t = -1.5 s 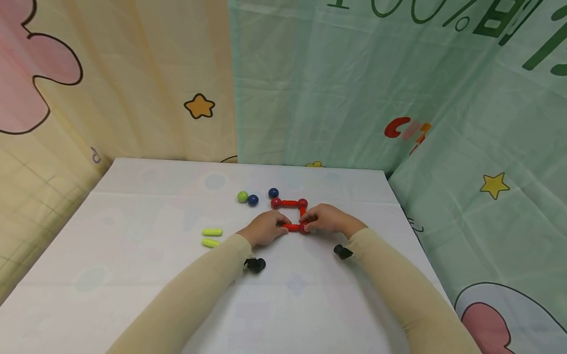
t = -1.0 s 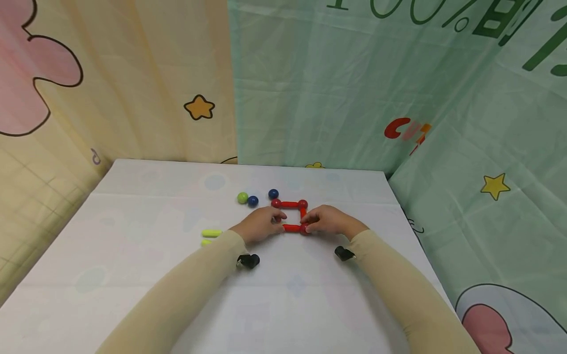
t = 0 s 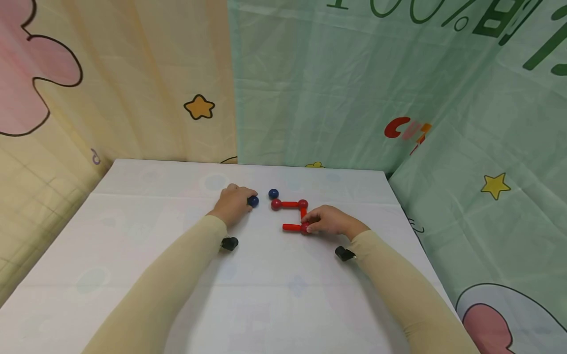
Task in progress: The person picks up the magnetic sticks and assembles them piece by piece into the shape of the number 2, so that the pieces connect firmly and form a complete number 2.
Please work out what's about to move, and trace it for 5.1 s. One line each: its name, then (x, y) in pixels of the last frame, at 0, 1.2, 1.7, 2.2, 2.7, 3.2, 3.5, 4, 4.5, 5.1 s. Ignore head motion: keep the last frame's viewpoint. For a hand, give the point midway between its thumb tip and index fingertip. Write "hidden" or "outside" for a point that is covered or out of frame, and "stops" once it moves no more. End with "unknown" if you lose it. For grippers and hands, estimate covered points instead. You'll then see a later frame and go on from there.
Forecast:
red magnetic stick-and-ball assembly: (295, 216) (295, 216) (291, 216) (286, 216) (279, 215) (276, 215) stops
blue magnetic ball: (253, 202) (257, 212) (258, 224) (257, 224) (257, 225) (257, 226) (257, 225) (257, 225) (256, 223) (254, 220)
left hand: (252, 201) (256, 214) (257, 226) (256, 226) (255, 227) (255, 227) (255, 227) (255, 228) (253, 226) (220, 225)
right hand: (302, 228) (302, 228) (298, 229) (292, 229) (284, 228) (281, 228) stops

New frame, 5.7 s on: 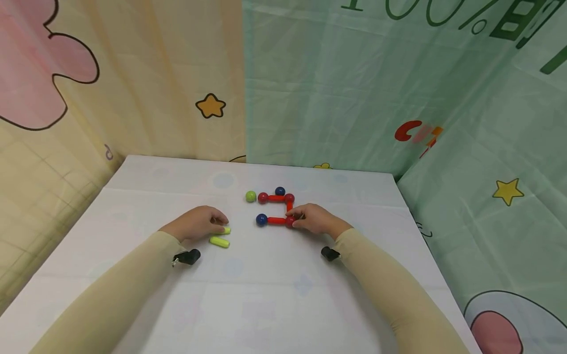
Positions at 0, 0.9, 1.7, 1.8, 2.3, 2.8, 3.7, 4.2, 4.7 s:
yellow-green magnetic stick: (222, 230) (221, 229) (222, 227) (223, 226) (235, 223) (247, 226) (255, 229) (256, 230) (259, 231)
left hand: (223, 229) (217, 229) (218, 229) (220, 228) (233, 225) (246, 227) (253, 231) (255, 232) (257, 234)

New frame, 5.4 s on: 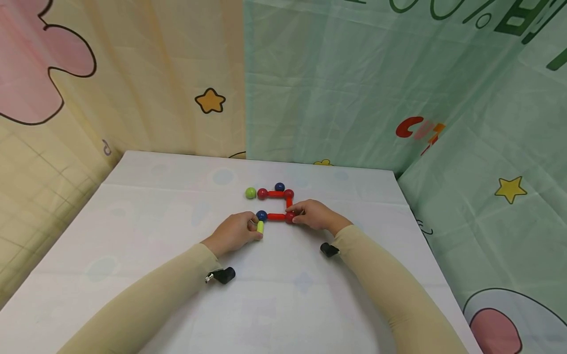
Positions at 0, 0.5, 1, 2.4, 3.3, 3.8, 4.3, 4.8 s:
green magnetic ball: (251, 193) (251, 193) (251, 193) (251, 193) (251, 193) (251, 193) (249, 193) (238, 196)
left hand: (258, 232) (257, 232) (254, 231) (222, 228) (238, 198) (249, 193) (248, 195) (238, 198)

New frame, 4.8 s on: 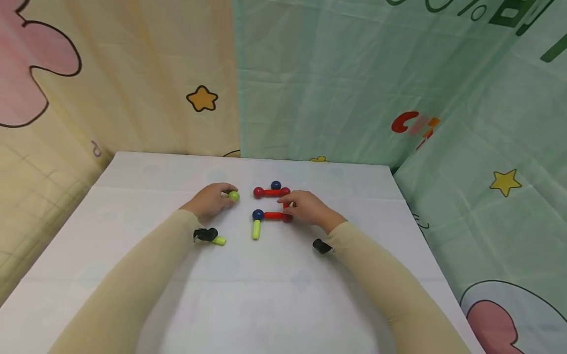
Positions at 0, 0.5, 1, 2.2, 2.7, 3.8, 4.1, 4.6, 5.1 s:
green magnetic ball: (234, 196) (228, 204) (229, 207) (250, 244) (252, 243) stops
left hand: (234, 197) (228, 205) (229, 209) (249, 247) (252, 246) stops
right hand: (278, 209) (254, 215) (254, 216) (255, 215) (255, 215) (258, 208) (279, 209) (281, 216) (280, 216)

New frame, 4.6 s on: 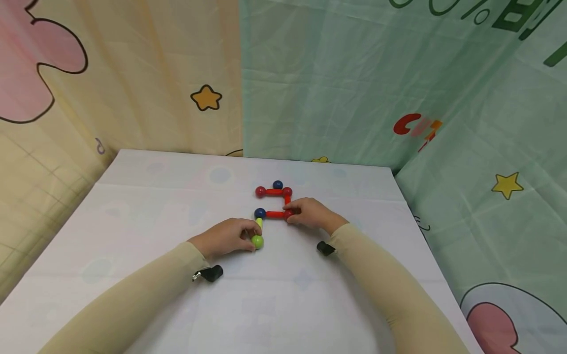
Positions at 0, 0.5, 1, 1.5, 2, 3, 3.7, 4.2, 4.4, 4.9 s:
yellow-green magnetic stick: hidden hidden hidden hidden (217, 238) (232, 225) (262, 233) (264, 237) stops
left hand: (256, 244) (255, 243) (253, 242) (245, 238) (213, 238) (227, 230) (258, 237) stops

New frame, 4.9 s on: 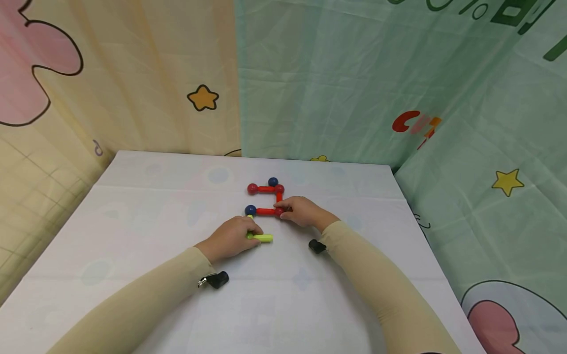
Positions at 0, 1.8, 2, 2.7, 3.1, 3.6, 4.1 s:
yellow-green magnetic stick: (250, 218) (250, 218) (250, 218) (250, 218) (250, 218) (251, 211) (253, 206)
yellow-green magnetic stick: (262, 238) (263, 239) (263, 239) (263, 238) (264, 237) (264, 231) (266, 226)
blue magnetic ball: (273, 182) (273, 181) (272, 181) (274, 177) (292, 182) (305, 207) (299, 220)
left hand: (258, 241) (259, 242) (259, 242) (259, 242) (260, 240) (261, 234) (262, 228)
right hand: (274, 213) (270, 181) (270, 181) (273, 176) (289, 183) (302, 207) (296, 219)

